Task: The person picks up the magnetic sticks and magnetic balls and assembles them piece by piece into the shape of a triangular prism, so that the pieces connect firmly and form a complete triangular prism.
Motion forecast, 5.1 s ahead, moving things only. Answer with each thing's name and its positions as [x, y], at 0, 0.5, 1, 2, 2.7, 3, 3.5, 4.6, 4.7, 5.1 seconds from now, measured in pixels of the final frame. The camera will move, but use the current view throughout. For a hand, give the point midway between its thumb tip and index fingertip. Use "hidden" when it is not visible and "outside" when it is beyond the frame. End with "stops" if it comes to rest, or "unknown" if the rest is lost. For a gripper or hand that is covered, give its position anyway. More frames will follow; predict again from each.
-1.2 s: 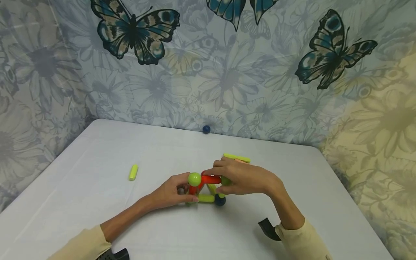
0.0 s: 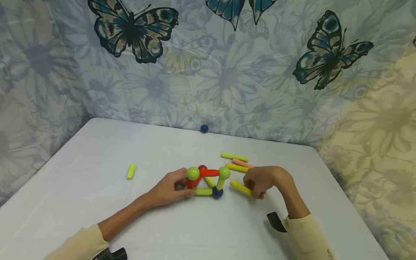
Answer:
short red magnetic stick: [209, 173] [209, 173] [209, 173] [213, 167] [210, 165] [213, 158] stops
long yellow magnetic stick: [241, 188] [207, 193] [207, 185] [206, 176] [207, 172] [211, 167] stops
left hand: [201, 189] [201, 189] [202, 190] [199, 184] [202, 178] [205, 172] stops
right hand: [259, 198] [221, 205] [217, 195] [219, 194] [225, 175] [224, 178] stops

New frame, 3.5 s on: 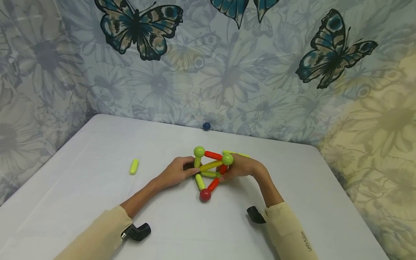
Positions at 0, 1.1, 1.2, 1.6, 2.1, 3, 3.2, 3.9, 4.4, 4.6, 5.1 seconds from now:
right hand: [224, 176] [224, 175] [224, 175] [224, 174] [224, 175] [249, 176] [250, 177] [247, 155] [247, 159] [249, 160] [251, 152]

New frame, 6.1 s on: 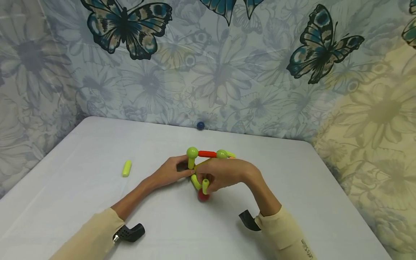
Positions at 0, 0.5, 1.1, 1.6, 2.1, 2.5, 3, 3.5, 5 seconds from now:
magnetic stick and ball structure: [200, 166] [201, 167] [203, 173] [204, 174] [206, 173] [206, 172] [204, 174] [198, 173] [206, 172]
dark blue magnetic ball: [200, 126] [200, 126] [200, 126] [201, 127] [211, 135] [229, 128] [217, 168] [207, 180] [207, 180]
right hand: [212, 190] [210, 194] [217, 117] [207, 131] [215, 138] [232, 132] [221, 173] [211, 189] [232, 156]

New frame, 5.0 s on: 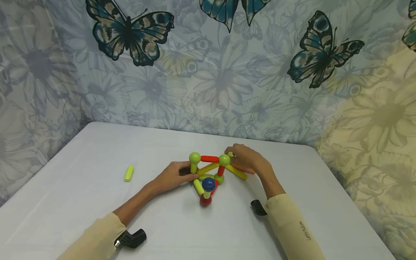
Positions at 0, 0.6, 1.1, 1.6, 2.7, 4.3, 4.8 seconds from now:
short lime magnetic stick: [231, 155] [234, 145] [223, 164] [220, 171] [218, 174] [219, 170] [219, 170]
left hand: [204, 176] [203, 176] [203, 176] [204, 176] [204, 174] [165, 161] unknown
right hand: [234, 160] [239, 149] [228, 168] [224, 178] [213, 192] [222, 180] [222, 180]

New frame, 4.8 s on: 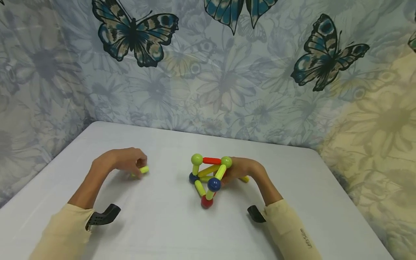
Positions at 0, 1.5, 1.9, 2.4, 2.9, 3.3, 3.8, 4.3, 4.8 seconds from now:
magnetic stick and ball structure: [209, 179] [209, 179] [206, 176] [207, 170] [208, 168] stops
short red magnetic stick: [212, 161] [212, 161] [207, 160] [201, 156] stops
long yellow magnetic stick: [209, 170] hidden [208, 167] [200, 171] [202, 167] [202, 167] hidden hidden hidden
long yellow magnetic stick: [244, 179] [244, 179] [244, 179] [244, 179] [235, 173] [245, 158] [217, 178] [205, 178] [205, 177]
short lime magnetic stick: [210, 195] [210, 195] [209, 193] [220, 180] [221, 176] [221, 176] hidden hidden hidden
short lime magnetic stick: [220, 172] [220, 172] [218, 170] [216, 158] stops
short lime magnetic stick: hidden [205, 173] [202, 170] [209, 167] stops
dark blue magnetic ball: [214, 185] [214, 185] [212, 183] [224, 169] [225, 165] stops
right hand: [223, 182] [223, 181] [225, 179] [237, 170] [250, 182] [261, 170] [237, 190] [224, 195] [220, 188]

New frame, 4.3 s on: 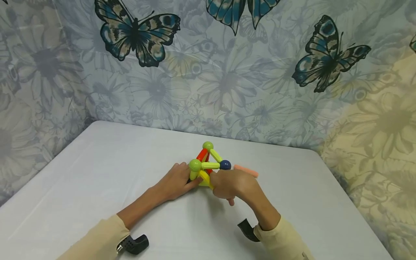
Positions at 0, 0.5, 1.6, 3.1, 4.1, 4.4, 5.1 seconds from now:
short red magnetic stick: [202, 155] [202, 155] [202, 155] [222, 153] stops
long peach magnetic stick: [246, 171] [246, 171] [246, 171] [246, 171] [252, 176] [241, 183] [211, 174]
short lime magnetic stick: [211, 165] [211, 165] [211, 165] [208, 151] stops
dark blue magnetic ball: [225, 165] [225, 165] [225, 165] [200, 160] stops
right hand: [224, 195] [220, 189] [217, 187] [248, 177] [267, 183] [258, 190] [216, 183]

